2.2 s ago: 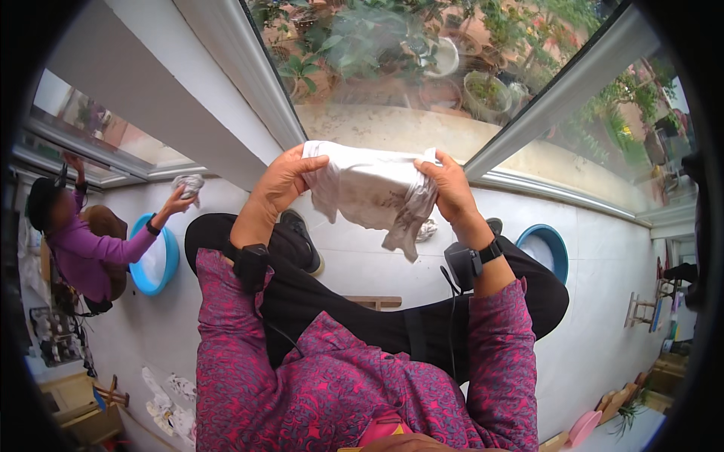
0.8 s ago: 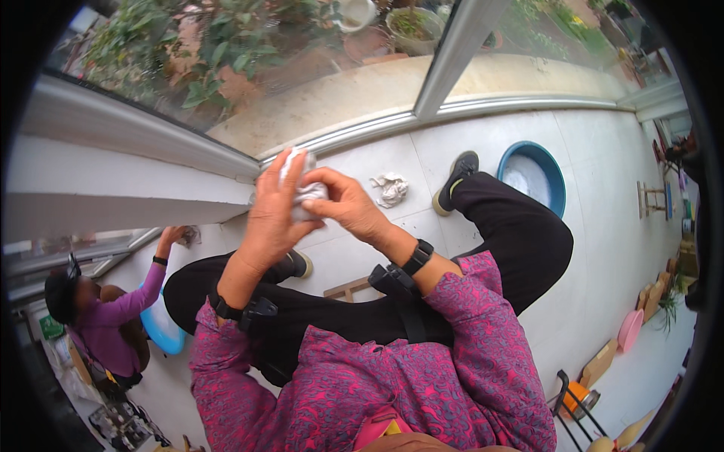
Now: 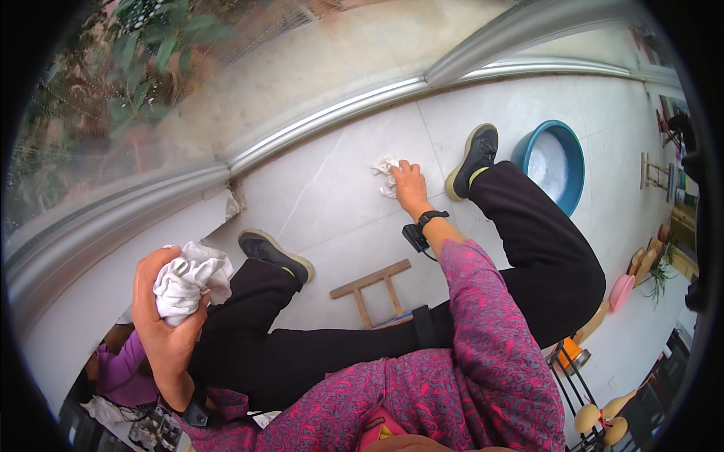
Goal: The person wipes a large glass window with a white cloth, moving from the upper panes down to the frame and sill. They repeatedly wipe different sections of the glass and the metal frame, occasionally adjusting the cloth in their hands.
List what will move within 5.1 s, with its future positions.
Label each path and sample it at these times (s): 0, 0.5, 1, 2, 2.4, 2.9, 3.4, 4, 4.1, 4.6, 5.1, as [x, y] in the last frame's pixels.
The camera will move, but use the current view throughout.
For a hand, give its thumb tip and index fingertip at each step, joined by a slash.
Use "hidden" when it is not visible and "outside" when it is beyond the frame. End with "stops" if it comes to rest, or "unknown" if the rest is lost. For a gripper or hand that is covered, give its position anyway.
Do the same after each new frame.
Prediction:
larger white cloth with dirt marks: [190, 280] [190, 306] [200, 332] [214, 302] [213, 313] [217, 313] [216, 308] [214, 312] [218, 310] [299, 318] [312, 348]
smaller crumpled white cloth: [388, 177] [370, 171] [450, 43] hidden hidden hidden hidden hidden hidden [424, 228] outside
left hand: [195, 299]/[174, 252] [203, 317]/[170, 282] [214, 340]/[178, 314] [232, 312]/[196, 284] [231, 322]/[193, 295] [230, 320]/[195, 296] [234, 315]/[195, 290] [235, 319]/[194, 296] [238, 319]/[199, 295] [309, 333]/[257, 249] [340, 377]/[311, 294]
right hand: [401, 185]/[391, 170] [390, 158]/[378, 137] [563, 54]/outside unknown

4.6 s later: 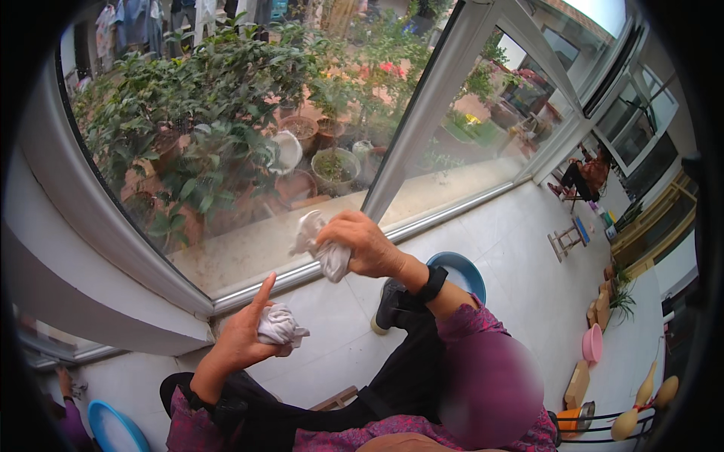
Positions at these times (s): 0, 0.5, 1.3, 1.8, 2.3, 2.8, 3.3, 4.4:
larger white cloth with dirt marks: [279, 327] [290, 310] [252, 305] [244, 310] [246, 314] [236, 320] [238, 320] [230, 323]
smaller crumpled white cloth: [324, 245] [278, 251] [262, 240] outside [438, 86] [456, 7] [268, 2] outside
left hand: [283, 348]/[269, 277] [303, 331]/[292, 279] [259, 324]/[251, 252] [252, 324]/[239, 277] [252, 325]/[239, 283] [247, 337]/[232, 288] [244, 328]/[230, 285] [240, 330]/[225, 291]
right hand: [342, 253]/[325, 242] [277, 236]/[267, 220] [261, 269]/[250, 223] [487, 1]/outside [438, 102]/[453, 74] [439, 12]/[453, 8] [298, 13]/outside unknown

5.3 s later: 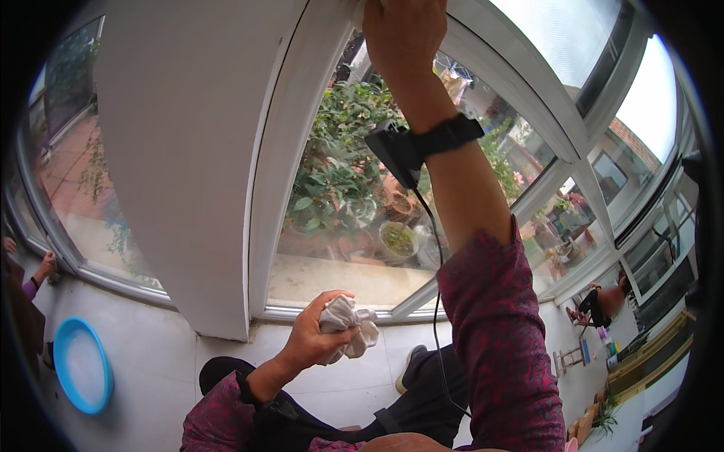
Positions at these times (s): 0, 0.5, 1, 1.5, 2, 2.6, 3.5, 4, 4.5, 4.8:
smaller crumpled white cloth: [362, 11] [286, 217] [338, 137] [391, 84] [318, 243] [338, 197] [478, 130] [368, 258] [398, 192] [434, 194]
left hand: [355, 333]/[350, 300] [352, 337]/[345, 302] [350, 341]/[343, 304] [350, 337]/[342, 300] [346, 336]/[339, 301] [348, 335]/[341, 299] [348, 334]/[342, 298] [341, 333]/[336, 299] stops
right hand: outside [294, 225]/[275, 211] [318, 167]/[316, 133] [411, 107]/[398, 74] [323, 259]/[311, 250] [348, 209]/[334, 204] [478, 149]/[482, 125] [374, 267]/[364, 259] [405, 207]/[396, 199] [447, 209]/[441, 196]

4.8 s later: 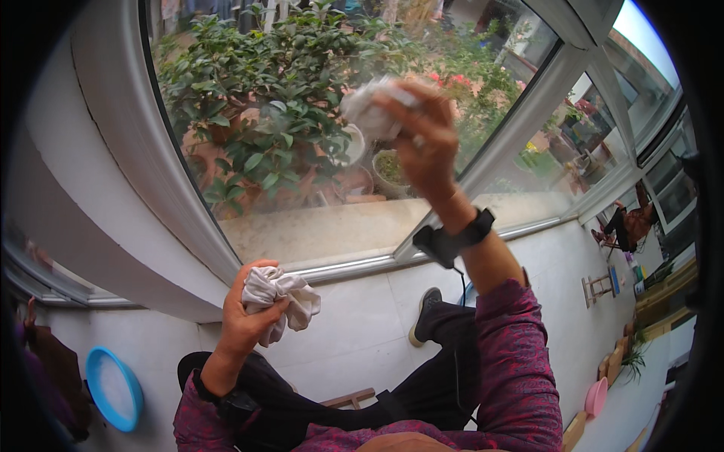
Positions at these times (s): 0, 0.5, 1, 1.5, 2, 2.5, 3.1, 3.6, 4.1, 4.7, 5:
larger white cloth with dirt marks: [279, 297] [280, 297] [284, 294] [287, 294] [292, 291] [321, 322] [327, 324] [341, 332] [330, 331] stops
smaller crumpled white cloth: [373, 106] [335, 207] [475, 46] [415, 158] [399, 182] [392, 254] [348, 290] [398, 237] [462, 127] [476, 152] [421, 222]
left hand: [284, 303]/[275, 264] [286, 300]/[276, 263] [288, 299]/[279, 263] [292, 294]/[283, 261] [296, 298]/[291, 262] [316, 337]/[339, 298] [328, 336]/[347, 301] [335, 343]/[363, 311] [323, 343]/[350, 313] stops
right hand: [399, 124]/[382, 107] [347, 215]/[331, 210] [477, 64]/[477, 36] [435, 178]/[420, 153] [410, 199]/[399, 180] [400, 240]/[375, 235] [371, 269]/[336, 275] [395, 238]/[399, 218] [456, 141]/[468, 121] [472, 165]/[482, 144] [421, 232]/[425, 216]

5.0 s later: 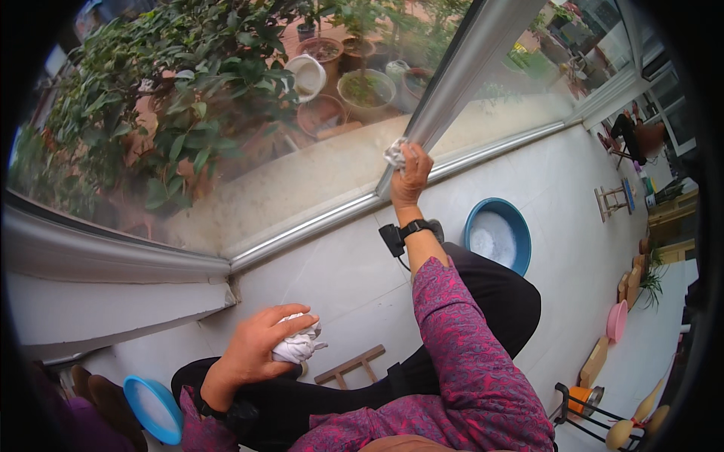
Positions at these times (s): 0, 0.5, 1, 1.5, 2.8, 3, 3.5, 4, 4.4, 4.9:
larger white cloth with dirt marks: [296, 339] [299, 331] [305, 320] [310, 314] [314, 306] [314, 305] [314, 306] [316, 304] [314, 296] [313, 305]
smaller crumpled white cloth: [397, 154] [513, 59] [479, 54] [482, 122] [596, 27] hidden hidden hidden hidden outside
left hand: [297, 355]/[315, 320] [298, 347]/[315, 310] [300, 334]/[320, 299] [305, 329]/[325, 293] [308, 321]/[328, 285] [310, 320]/[330, 285] [314, 319]/[331, 288] [313, 318]/[331, 285] [318, 314]/[326, 280] [315, 317]/[328, 286]
right hand: [400, 166]/[401, 147] [493, 73]/[531, 57] [472, 67]/[495, 40] [473, 123]/[495, 114] [586, 22]/[596, 23] unknown

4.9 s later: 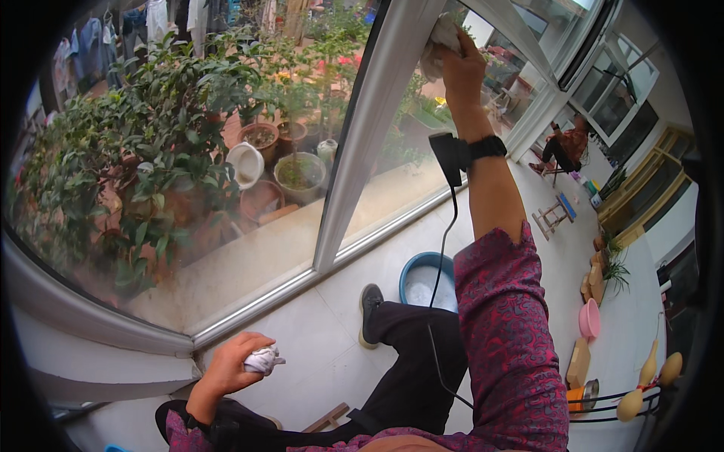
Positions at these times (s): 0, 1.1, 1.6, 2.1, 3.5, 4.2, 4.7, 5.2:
larger white cloth with dirt marks: [262, 360] [271, 363] [268, 369] [267, 365] [204, 369] [155, 380] [153, 387] [171, 381]
smaller crumpled white cloth: [441, 43] [367, 226] [346, 151] [324, 255] [572, 179] [400, 145] [349, 239] [416, 217]
left hand: [266, 371]/[272, 344] [267, 377]/[282, 346] [267, 381]/[280, 352] [269, 379]/[279, 348] [200, 376]/[182, 327] [149, 384]/[134, 349] [148, 386]/[131, 354] [165, 385]/[145, 348]
right hand: [438, 50]/[446, 30] [367, 226]/[378, 210] [349, 165]/[339, 149] [326, 266]/[315, 258] [580, 176]/[572, 148] [398, 156]/[408, 137] [347, 246]/[352, 229] [418, 225]/[416, 208]

